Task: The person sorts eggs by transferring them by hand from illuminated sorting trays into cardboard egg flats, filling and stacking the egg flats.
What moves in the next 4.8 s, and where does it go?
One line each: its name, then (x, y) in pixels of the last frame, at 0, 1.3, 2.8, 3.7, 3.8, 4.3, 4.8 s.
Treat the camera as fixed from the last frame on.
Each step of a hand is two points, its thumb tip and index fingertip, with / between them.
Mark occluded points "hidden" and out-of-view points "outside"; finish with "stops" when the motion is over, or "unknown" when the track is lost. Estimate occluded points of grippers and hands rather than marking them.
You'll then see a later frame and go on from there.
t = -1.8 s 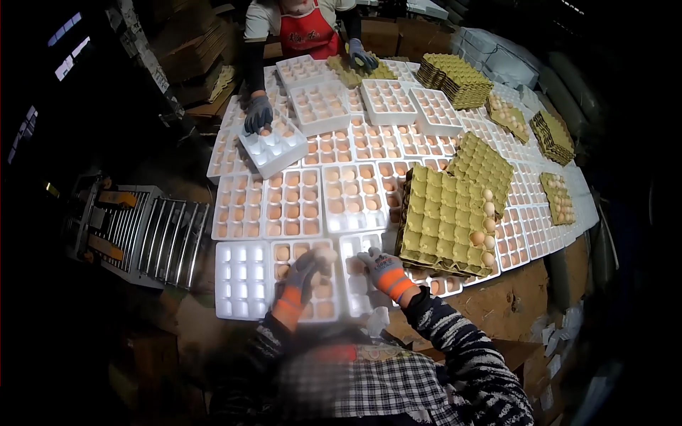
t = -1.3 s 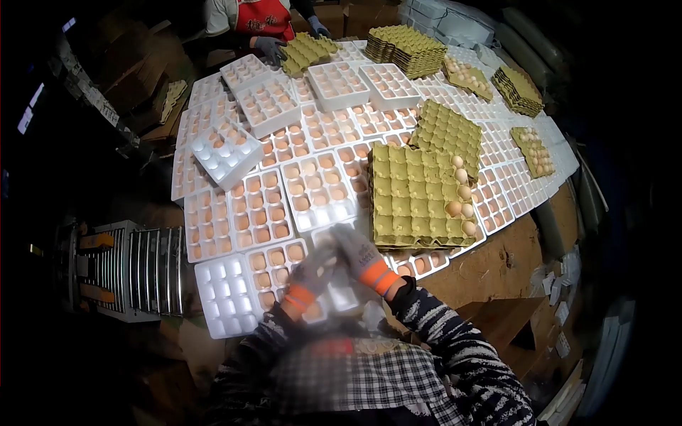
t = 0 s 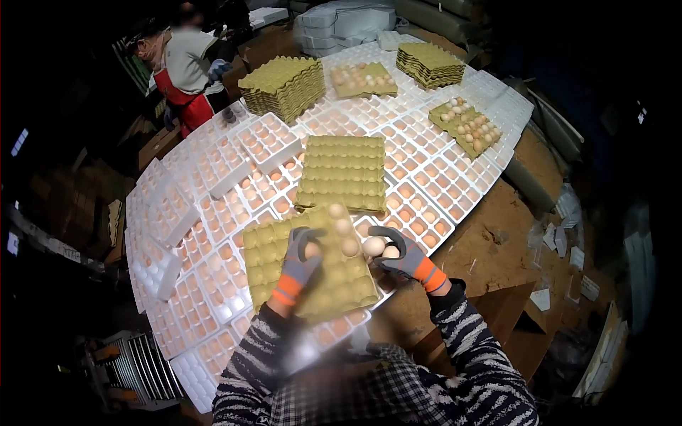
yellow-green cardboard egg flat: (309, 264) (309, 264) (309, 264) (365, 149) (353, 150) (341, 160) (341, 160)
pair of pale eggs: (379, 248) (264, 365) hidden hidden hidden hidden hidden
brown egg: (311, 250) (241, 356) hidden hidden hidden hidden hidden
left hand: (325, 256)/(329, 234) (246, 362)/(240, 345) (260, 354)/(249, 337) (253, 345)/(244, 332) (251, 340)/(244, 328) (285, 327)/(279, 312) (276, 314)/(267, 295)
right hand: (372, 263)/(367, 237) (270, 367)/(263, 360) (235, 303)/(227, 294) (409, 156)/(383, 154) (391, 148)/(371, 151) (299, 326)/(285, 313) (289, 302)/(285, 291)

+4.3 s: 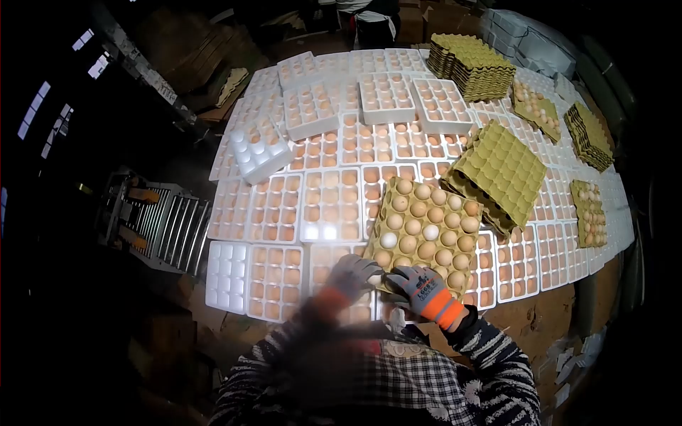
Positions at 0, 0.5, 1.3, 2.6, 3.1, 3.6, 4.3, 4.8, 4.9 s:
handful of brown eggs: hidden hidden hidden hidden hidden hidden (423, 190) (262, 281) (239, 286)
handful of pale eggs: hidden hidden hidden hidden hidden hidden hidden (227, 278) (210, 295)
left hand: (373, 285)/(379, 269) (376, 269)/(380, 247) (332, 235)/(327, 213) (228, 266)/(221, 251) (324, 247)/(326, 223) (396, 209)/(400, 189) (404, 194)/(410, 177) (240, 283)/(228, 268) (221, 299)/(210, 286)
right hand: (397, 295)/(393, 276) (404, 268)/(406, 255) (410, 251)/(413, 231) (227, 259)/(219, 244) (406, 237)/(408, 226) (421, 211)/(424, 200) (427, 193)/(430, 184) (270, 290)/(264, 269) (248, 292)/(238, 276)

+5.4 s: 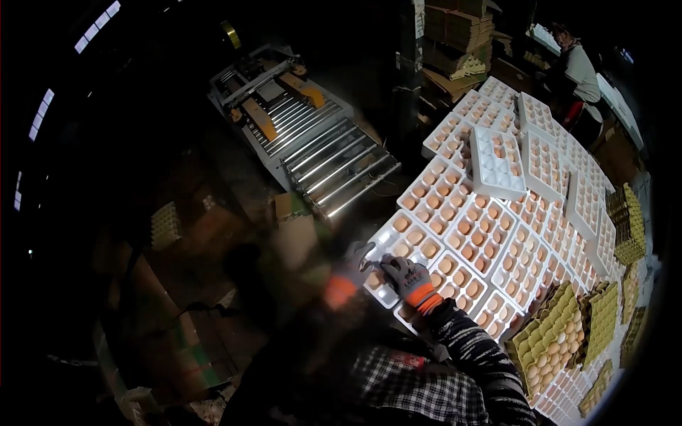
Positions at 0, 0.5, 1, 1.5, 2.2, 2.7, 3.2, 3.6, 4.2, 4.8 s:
cardboard egg flat with brown eggs and one white egg: (548, 343) (548, 343) (548, 343) (548, 343) (548, 343) (548, 343) (551, 341) (557, 347) (549, 344) (541, 392)
brown egg: hidden hidden hidden hidden hidden (508, 304) (493, 371) hidden hidden hidden
left hand: (371, 264)/(374, 244) (399, 253)/(406, 235) (524, 376)/(538, 366) (533, 371)/(544, 354) (389, 241)/(392, 225) (427, 276)/(438, 259) (529, 336)/(530, 322) (548, 339)/(547, 337) (549, 305)/(543, 304) (553, 352)/(558, 343)
right hand: (389, 281)/(379, 267) (462, 325)/(469, 306) (551, 351)/(560, 347) (544, 367)/(551, 355) (436, 276)/(439, 262) (505, 321)/(515, 307) (486, 376)/(502, 367) (497, 354)/(505, 342) (559, 374)/(560, 364) (535, 423)/(538, 419)

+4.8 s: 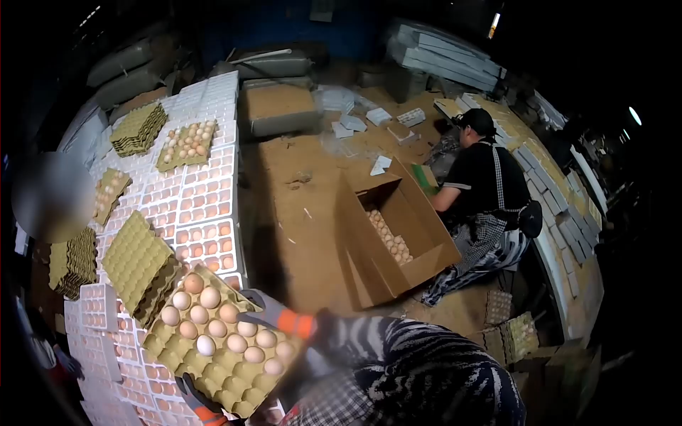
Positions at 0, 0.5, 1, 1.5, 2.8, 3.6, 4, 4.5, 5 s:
cardboard egg flat with brown eggs and one white egg: (218, 341) (357, 253) (280, 289) outside hidden hidden hidden hidden hidden
left hand: (190, 376)/(181, 365) (316, 267)/(305, 254) (282, 344)/(256, 351) outside outside (247, 321)/(240, 314) (176, 194)/(170, 188) (159, 156)/(155, 160) (154, 178)/(153, 178)
right hand: (238, 317)/(235, 293) (404, 240)/(397, 228) (302, 247)/(285, 236) outside outside (281, 249)/(268, 241) (251, 162)/(247, 159) (217, 140)/(218, 139) (197, 136)/(195, 132)

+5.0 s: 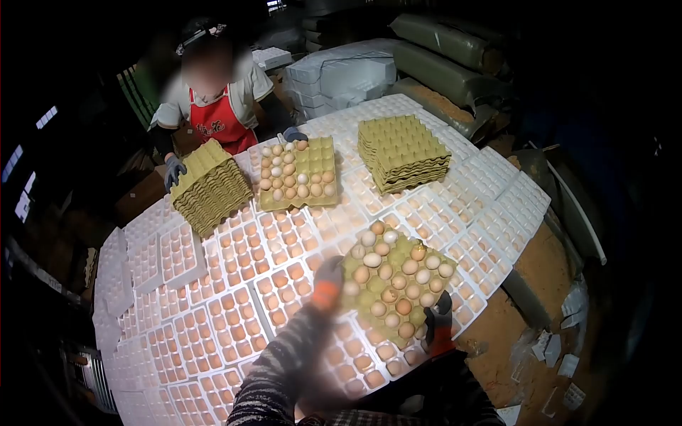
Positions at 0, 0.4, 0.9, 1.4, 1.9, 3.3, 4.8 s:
cardboard egg flat with mixed eggs: (396, 281) (305, 310) stops
left hand: (338, 268)/(341, 261) (263, 338)/(259, 331) (295, 279)/(285, 255) (307, 250)/(310, 236) (309, 234)/(309, 227) (266, 294)/(264, 275) (260, 321)/(261, 320)
right hand: (424, 307)/(431, 289) (348, 310)/(351, 289) (341, 258)/(334, 240) (338, 231)/(337, 218) (343, 217)/(338, 212) (325, 250)/(323, 235) (337, 305)/(349, 288)

